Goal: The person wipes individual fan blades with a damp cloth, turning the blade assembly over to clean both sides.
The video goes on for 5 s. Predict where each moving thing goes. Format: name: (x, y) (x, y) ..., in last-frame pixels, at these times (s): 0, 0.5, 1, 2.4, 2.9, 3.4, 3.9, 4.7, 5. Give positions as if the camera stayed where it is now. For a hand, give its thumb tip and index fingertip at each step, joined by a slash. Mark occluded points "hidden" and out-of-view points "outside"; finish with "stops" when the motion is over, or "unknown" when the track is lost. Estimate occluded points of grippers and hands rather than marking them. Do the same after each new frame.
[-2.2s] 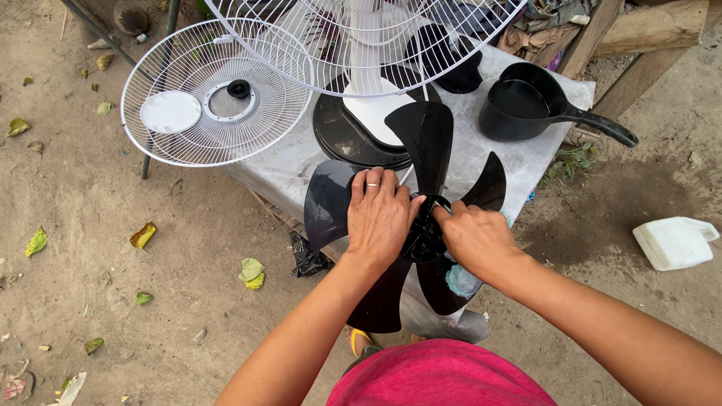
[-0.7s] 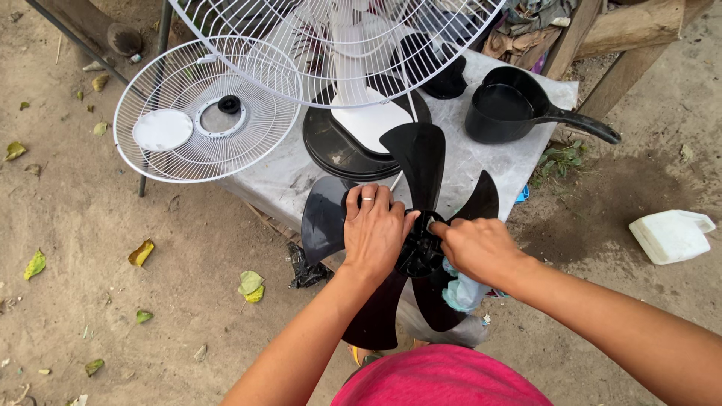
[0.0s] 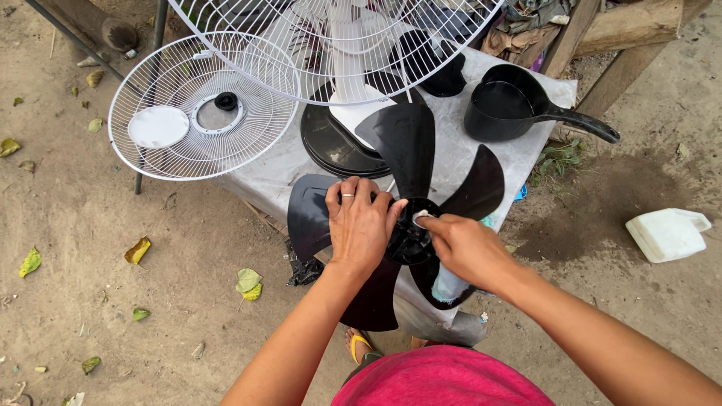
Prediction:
black five-blade fan propeller: (412, 231) (408, 229) (407, 226) (414, 222) (424, 221) (429, 218) (432, 223) (429, 217) (428, 217)
light blue cloth: (450, 281) (442, 277) (437, 257) (455, 264) (476, 273) (474, 278) (467, 278) (470, 259) (464, 264)
left hand: (406, 205)/(390, 200) (405, 200)/(390, 200) (397, 199)/(385, 196) (398, 203)/(384, 193) (406, 202)/(391, 194) (415, 195)/(400, 190) (420, 198)/(405, 197) (417, 193)/(401, 193) (417, 192)/(400, 195)
right hand: (432, 236)/(417, 222) (422, 238)/(414, 228) (432, 219)/(427, 207) (449, 234)/(446, 216) (471, 234)/(464, 213) (458, 226)/(459, 217) (460, 242)/(461, 227) (460, 230)/(466, 208) (458, 232)/(447, 213)

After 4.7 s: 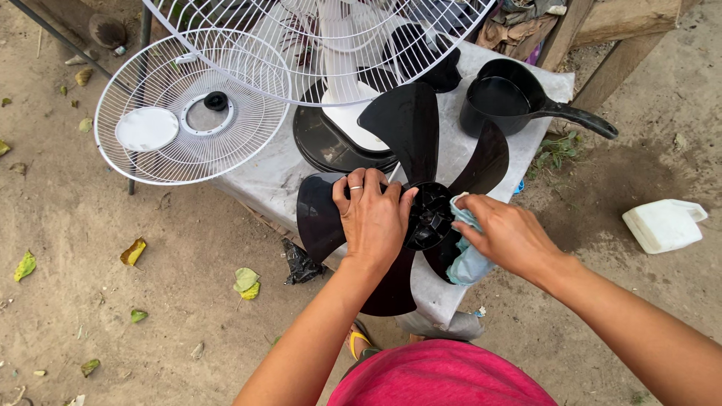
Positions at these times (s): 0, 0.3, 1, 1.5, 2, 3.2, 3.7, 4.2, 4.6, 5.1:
black five-blade fan propeller: (426, 215) (426, 215) (423, 210) (417, 210) (419, 211) (434, 225) (440, 227) (437, 228) (427, 230) (422, 235)
light blue cloth: (468, 257) (462, 262) (463, 268) (462, 269) (460, 266) (484, 253) (471, 275) (472, 276) (473, 273) (477, 271)
left hand: (413, 191)/(397, 191) (413, 189)/(397, 193) (411, 186)/(390, 190) (403, 189)/(385, 194) (402, 190)/(382, 195) (416, 209)/(402, 210) (427, 212)/(412, 210) (423, 213)/(409, 213) (413, 217)/(399, 210) (402, 226)/(390, 217)
right hand: (458, 227)/(463, 205) (455, 229)/(445, 210) (442, 212)/(443, 208) (442, 221)/(441, 210) (460, 232)/(444, 216) (492, 222)/(472, 219) (462, 239)/(463, 227) (458, 232)/(458, 220) (443, 236)/(438, 229) (461, 240)/(456, 232)

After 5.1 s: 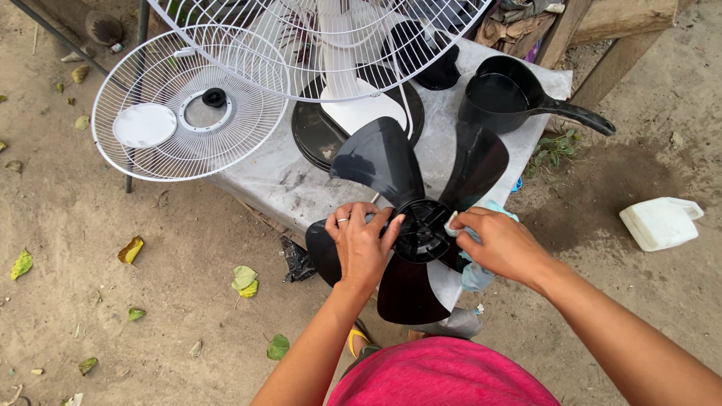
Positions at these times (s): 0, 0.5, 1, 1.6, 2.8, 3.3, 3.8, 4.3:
black five-blade fan propeller: (421, 230) (410, 233) (413, 232) (412, 233) (421, 236) (413, 234) (389, 226) (385, 226)
light blue cloth: (476, 265) (478, 231) (471, 255) (466, 259) (475, 257) (519, 244) (534, 221) (492, 239)
left hand: (401, 221)/(389, 212) (392, 222)/(380, 213) (392, 220)/(381, 211) (396, 219)/(383, 213) (403, 221)/(390, 215) (389, 222)/(377, 216) (370, 220)/(348, 213) (455, 207)/(461, 215)
right hand: (460, 235)/(455, 226) (451, 254)/(426, 237) (466, 251)/(452, 233) (442, 257)/(433, 239) (453, 260)/(449, 245) (535, 221)/(529, 202) (556, 198)/(529, 187) (524, 194)/(513, 194)

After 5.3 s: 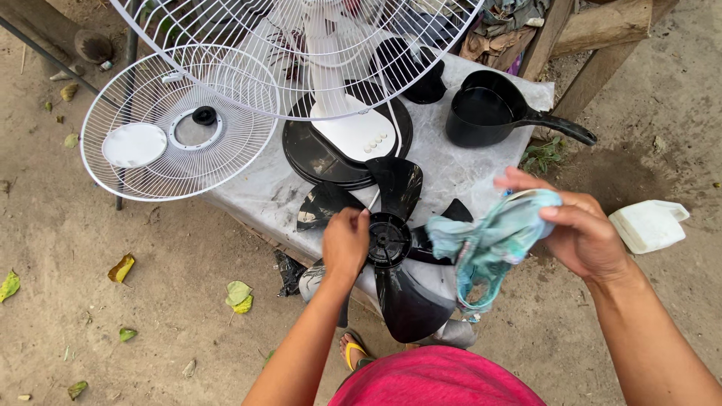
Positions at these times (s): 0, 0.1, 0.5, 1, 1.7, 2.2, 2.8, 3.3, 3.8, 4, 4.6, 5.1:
black five-blade fan propeller: (385, 239) (384, 240) (390, 240) (411, 229) (415, 227) (418, 225) (423, 224) (433, 193) (429, 162) (418, 160) (435, 176) (429, 203)
light blue cloth: (492, 241) (499, 246) (460, 271) (446, 271) (450, 274) (448, 276) (449, 272) (486, 256) (477, 253) (476, 250) (477, 274) (478, 283)
left hand: (368, 210)/(362, 218) (364, 231)/(347, 239) (369, 238)/(356, 240) (394, 222)/(382, 222) (399, 217)/(387, 217) (403, 213)/(390, 213) (406, 213)/(395, 211) (415, 210)/(409, 172) (411, 183)/(389, 172) (400, 170)/(377, 181) (421, 191)/(398, 200) (432, 238)/(430, 224)
right hand: (548, 214)/(518, 203) (560, 194)/(528, 204) (455, 254)/(446, 243) (445, 256)/(430, 241) (456, 256)/(437, 244) (453, 253)/(436, 240) (459, 257)/(442, 241) (503, 232)/(495, 216) (483, 234)/(479, 217) (483, 229)/(481, 220) (447, 206)/(454, 193) (449, 214)/(445, 193)

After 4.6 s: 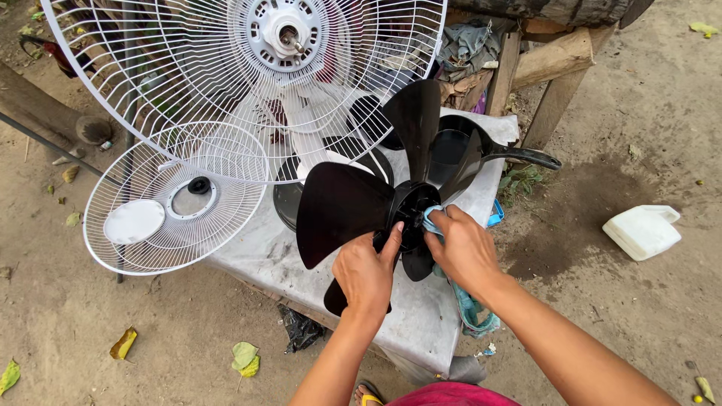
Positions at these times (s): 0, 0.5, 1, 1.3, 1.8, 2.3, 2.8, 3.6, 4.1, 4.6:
black five-blade fan propeller: (411, 212) (409, 238) (408, 238) (405, 238) (400, 232) (408, 233) (392, 229) (396, 234) (406, 232) (382, 216)
light blue cloth: (468, 300) (471, 309) (471, 309) (472, 307) (452, 243) (431, 225) (423, 231) (454, 293) (464, 293) (455, 277)
left hand: (401, 227)/(381, 237) (418, 270)/(414, 257) (412, 267)/(409, 269) (409, 269)/(402, 276) (409, 266)/(408, 262) (413, 273)/(411, 260) (391, 266)/(395, 257) (391, 267)/(394, 262) (383, 275)/(387, 217) (379, 245)/(381, 239)
right hand: (429, 237)/(434, 223) (434, 243)/(427, 224) (431, 247)/(426, 225) (432, 242)/(431, 226) (448, 248)/(446, 230) (437, 245)/(429, 224) (434, 249)/(421, 228) (436, 249)/(419, 231) (469, 252)/(458, 230) (453, 256)/(446, 238)

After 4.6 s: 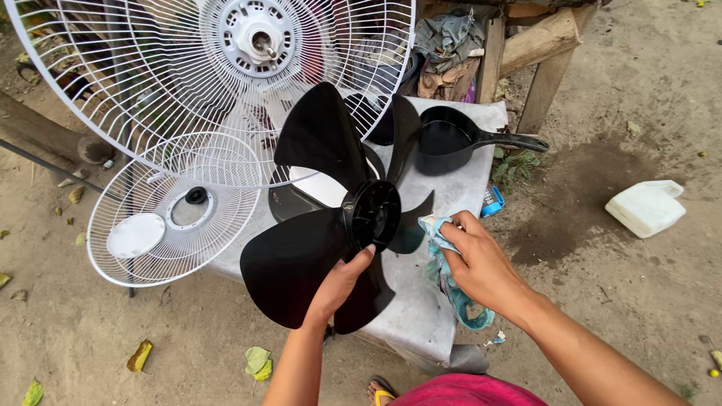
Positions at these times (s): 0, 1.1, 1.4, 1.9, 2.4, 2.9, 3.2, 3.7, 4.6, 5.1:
black five-blade fan propeller: (373, 217) (379, 221) (382, 220) (386, 213) (387, 216) (390, 222) (376, 216) (389, 221) (388, 215) (380, 218)
light blue cloth: (449, 273) (438, 282) (412, 245) (420, 255) (407, 254) (412, 248) (433, 253) (410, 248) (406, 247) (437, 262)
left hand: (372, 246)/(375, 240) (380, 252)/(381, 240) (384, 255)/(388, 247) (393, 251)/(392, 251) (395, 258)/(381, 218) (396, 266)/(384, 227) (380, 255)/(377, 241) (397, 257)/(391, 241) (396, 258)/(383, 216) (382, 258)/(382, 243)
right hand: (446, 252)/(438, 235) (417, 255)/(409, 242) (423, 260)/(411, 242) (435, 271)/(417, 253) (417, 274)/(403, 254) (426, 265)/(426, 252) (438, 251)/(437, 233) (420, 265)/(413, 249) (417, 265)/(409, 249) (440, 245)/(435, 236)

